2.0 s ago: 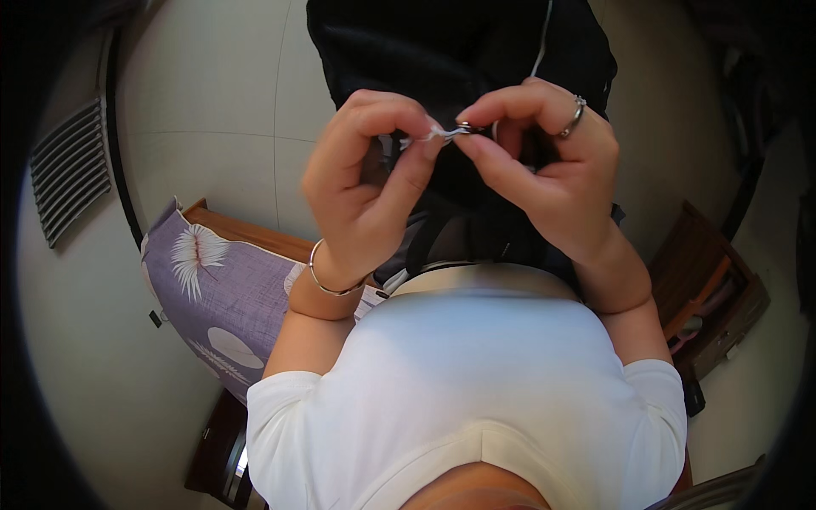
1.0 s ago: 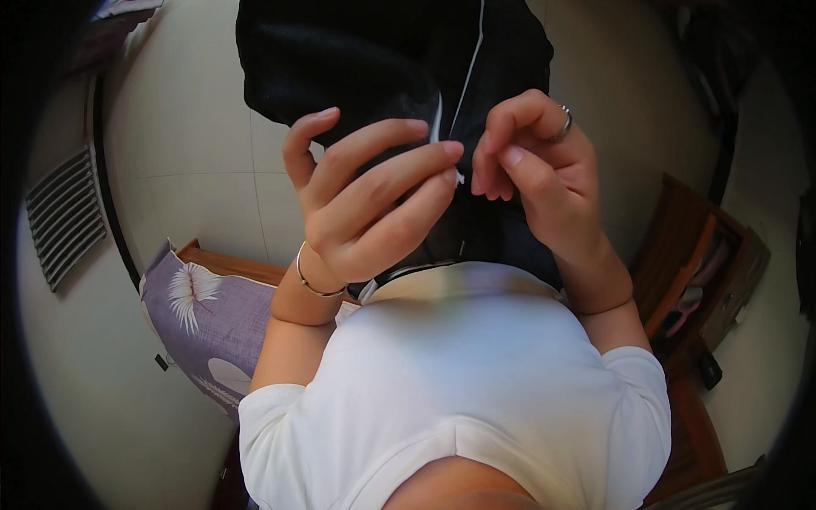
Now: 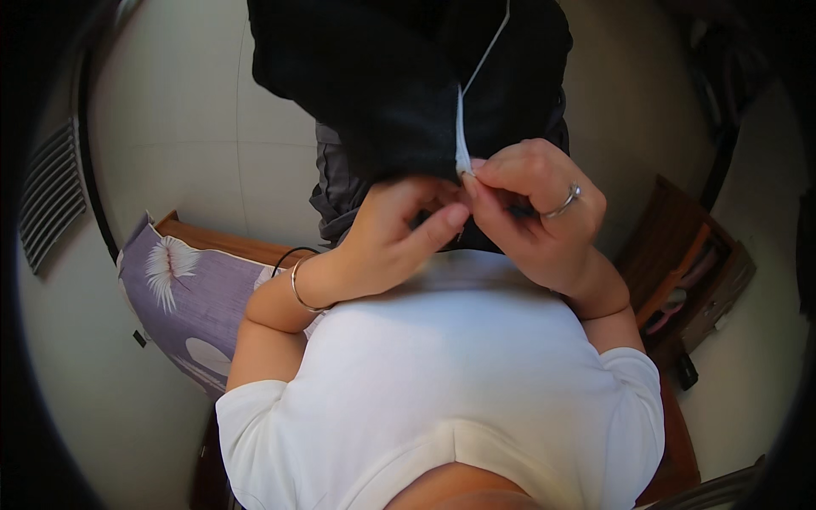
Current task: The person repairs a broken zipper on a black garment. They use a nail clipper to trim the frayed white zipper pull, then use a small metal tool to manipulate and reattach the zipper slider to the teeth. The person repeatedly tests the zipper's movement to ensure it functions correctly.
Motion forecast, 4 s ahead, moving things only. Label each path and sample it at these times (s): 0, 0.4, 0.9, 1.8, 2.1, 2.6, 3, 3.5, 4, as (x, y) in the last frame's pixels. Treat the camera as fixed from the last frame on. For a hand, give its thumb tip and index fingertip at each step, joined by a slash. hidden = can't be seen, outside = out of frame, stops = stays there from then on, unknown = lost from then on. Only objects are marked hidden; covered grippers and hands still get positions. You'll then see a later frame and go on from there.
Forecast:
black garment with white zipper: (408, 76) (402, 78) (395, 73) (395, 72) (392, 59) (389, 53) (389, 48) stops
small metal zipper slider: hidden hidden (506, 166) (478, 174) (469, 170) (463, 169) (453, 166) (445, 163) (452, 174)
left hand: (460, 217)/(467, 201) (440, 170)/(447, 163) (429, 158)/(447, 164) (434, 171)/(459, 161) (432, 169)/(455, 173) (431, 167)/(454, 168) (428, 172)/(452, 163) (427, 170)/(451, 159) (425, 176)/(446, 165)
right hand: (473, 182)/(483, 175) (475, 183)/(474, 169) (503, 184)/(503, 137) (492, 185)/(500, 147) (486, 183)/(483, 160) (477, 177)/(486, 151) (471, 170)/(474, 164) (459, 186)/(467, 174) (468, 188)/(457, 163)

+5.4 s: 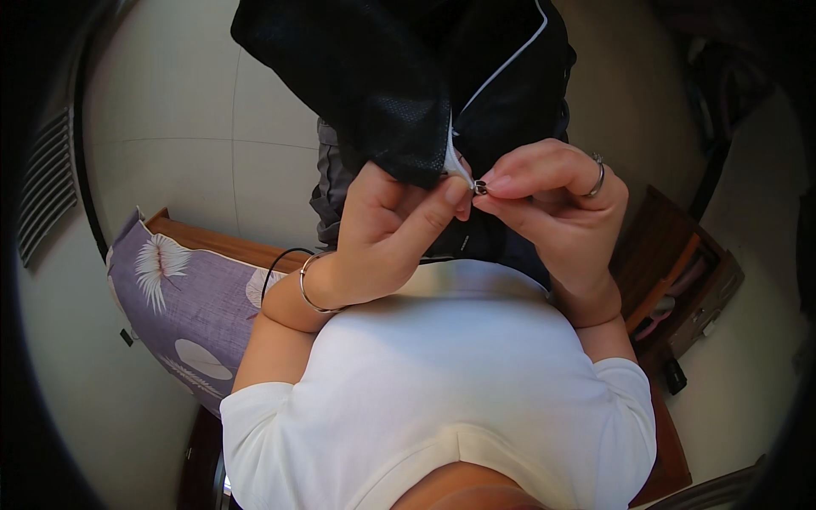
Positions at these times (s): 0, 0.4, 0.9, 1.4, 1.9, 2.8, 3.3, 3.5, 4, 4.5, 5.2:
black garment with white zipper: (408, 74) (407, 74) (405, 76) (394, 77) (407, 48) (545, 33) (557, 30) (496, 15) (421, 93) (441, 100) (434, 103)
small metal zipper slider: (479, 187) (478, 186) (471, 183) (470, 188) (463, 194) (671, 331) hidden hidden hidden hidden hidden
silver and blue nail clipper: hidden hidden hidden hidden hidden (696, 313) (696, 311) (736, 281) (482, 239) (505, 225) (499, 229)
left hand: (454, 195)/(459, 181) (452, 196)/(461, 179) (449, 195)/(459, 186) (438, 189)/(449, 183) (405, 142)/(428, 142) (338, 114)/(363, 116) (347, 170)/(366, 169) (318, 187)/(324, 198) (394, 240)/(402, 234) (458, 217)/(411, 238) (454, 210)/(414, 234)
right hand: (488, 203)/(502, 189) (489, 199)/(495, 185) (484, 192)/(485, 174) (478, 200)/(479, 181) (489, 203)/(495, 193) (675, 344)/(681, 347) (693, 311)/(698, 315) (729, 286)/(732, 288) (523, 260)/(497, 213) (497, 273)/(499, 227) (494, 274)/(503, 236)

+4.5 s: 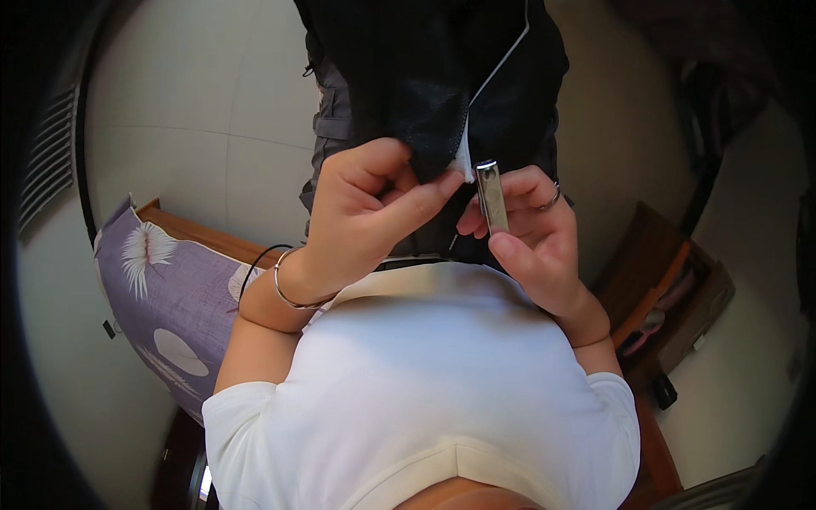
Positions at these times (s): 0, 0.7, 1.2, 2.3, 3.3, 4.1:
silver and blue nail clipper: (492, 199) (487, 203) (480, 203) (480, 194) (465, 187) (483, 206)
left hand: (445, 184)/(397, 204) (441, 179)/(400, 200) (440, 173)/(410, 196) (444, 174)/(432, 188) (486, 182)/(519, 188) (464, 154)/(471, 163)
right hand: (484, 245)/(486, 198) (480, 247)/(491, 209) (479, 243)/(493, 203) (483, 222)/(474, 197) (478, 218)/(470, 216) (488, 235)/(480, 227)

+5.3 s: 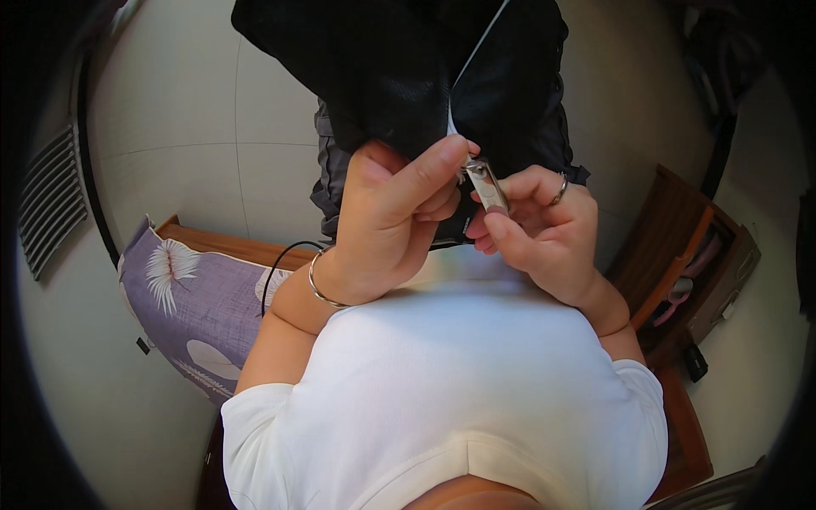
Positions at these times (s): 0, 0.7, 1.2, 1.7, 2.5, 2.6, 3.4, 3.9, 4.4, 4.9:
black garment with white zipper: (408, 66) (404, 69) (404, 70) (402, 65) (404, 64) (402, 69) (405, 51) (402, 48) stops
silver and blue nail clipper: (487, 186) (486, 181) (467, 167) (485, 179) (469, 160) (472, 162) (490, 184) (485, 185) (479, 180) (481, 178)
left hand: (449, 146)/(468, 153) (490, 207)/(508, 144) (490, 159)/(540, 159) (500, 187)/(504, 134) (486, 154)/(536, 156) (489, 151)/(540, 158) (454, 130)/(465, 165) (447, 137)/(464, 172) (445, 130)/(462, 165) (444, 130)/(446, 174)
right hand: (483, 222)/(487, 206) (487, 212)/(484, 201) (488, 206)/(482, 200) (492, 212)/(486, 204) (488, 200)/(482, 196) (489, 199)/(482, 195) (500, 208)/(490, 211) (488, 219)/(491, 217) (480, 207)/(471, 200) (497, 190)/(492, 226)

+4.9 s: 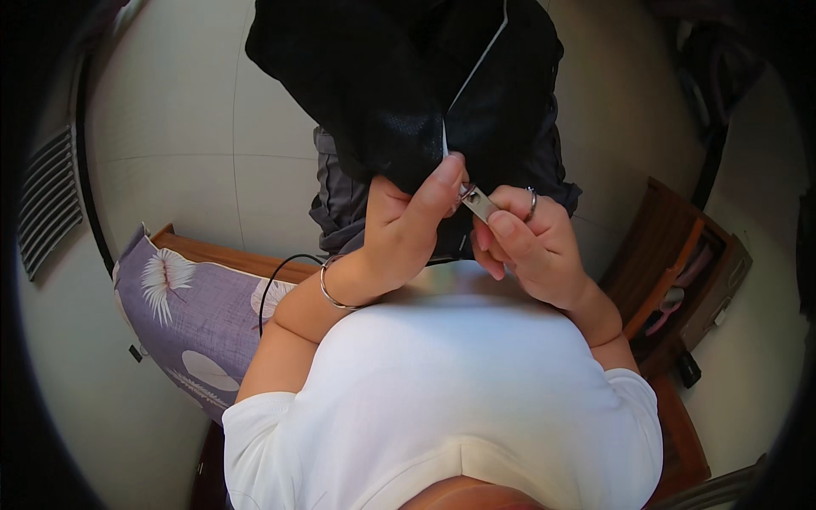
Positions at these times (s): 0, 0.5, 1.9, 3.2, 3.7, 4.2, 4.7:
black garment with white zipper: (405, 82) (403, 86) (415, 84) (432, 37) (421, 28) (412, 27) (401, 37)
silver and blue nail clipper: (481, 204) (471, 206) (463, 175) (458, 118) (496, 123) (516, 163) (526, 168)
left hand: (448, 160)/(448, 201) (442, 160)/(441, 206) (481, 150)/(531, 193) (480, 101)/(525, 122) (500, 140)/(495, 106) (467, 104)/(472, 149) (457, 99)/(460, 148)
right hand: (496, 216)/(490, 249) (477, 226)/(475, 245) (487, 194)/(469, 222) (488, 125)/(480, 143) (510, 119)/(503, 153) (536, 142)/(523, 194) (524, 169)/(521, 179)

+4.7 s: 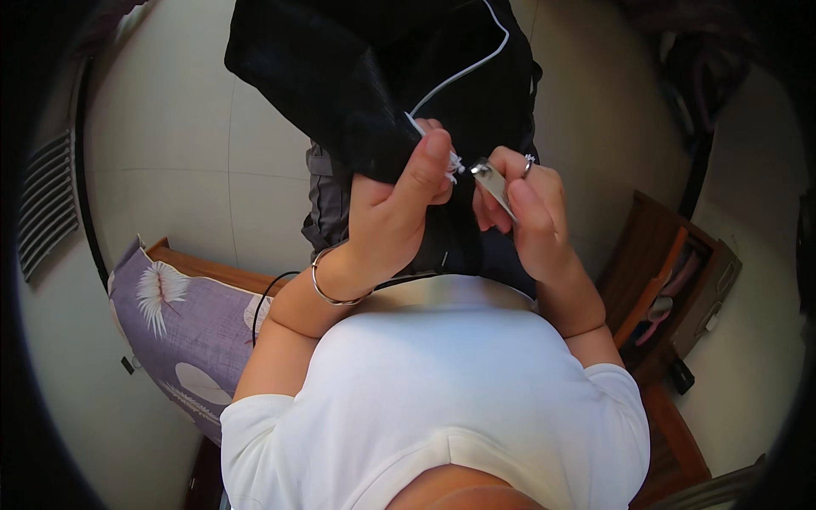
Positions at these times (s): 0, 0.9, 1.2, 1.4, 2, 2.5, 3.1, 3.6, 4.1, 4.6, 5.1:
silver and blue nail clipper: (495, 186) (426, 200) (448, 187) (472, 157) (470, 149) (461, 156) (461, 157) (457, 151) (460, 158) (459, 149) (437, 148)
left hand: (428, 128)/(431, 171) (360, 125)/(401, 141) (372, 116)/(411, 138) (384, 113)/(410, 155) (410, 125)/(422, 147) (409, 123)/(425, 143) (410, 125)/(423, 143) (404, 116)/(420, 147) (411, 118)/(416, 149) (414, 124)/(435, 138) (466, 138)/(508, 146)
right hand: (492, 187)/(492, 197) (424, 232)/(435, 181) (460, 212)/(465, 163) (487, 187)/(489, 134) (494, 173)/(480, 137) (481, 182)/(476, 138) (465, 182)/(474, 151) (484, 162)/(477, 151) (476, 171)/(475, 154) (483, 163)/(479, 150) (478, 166)/(461, 161)

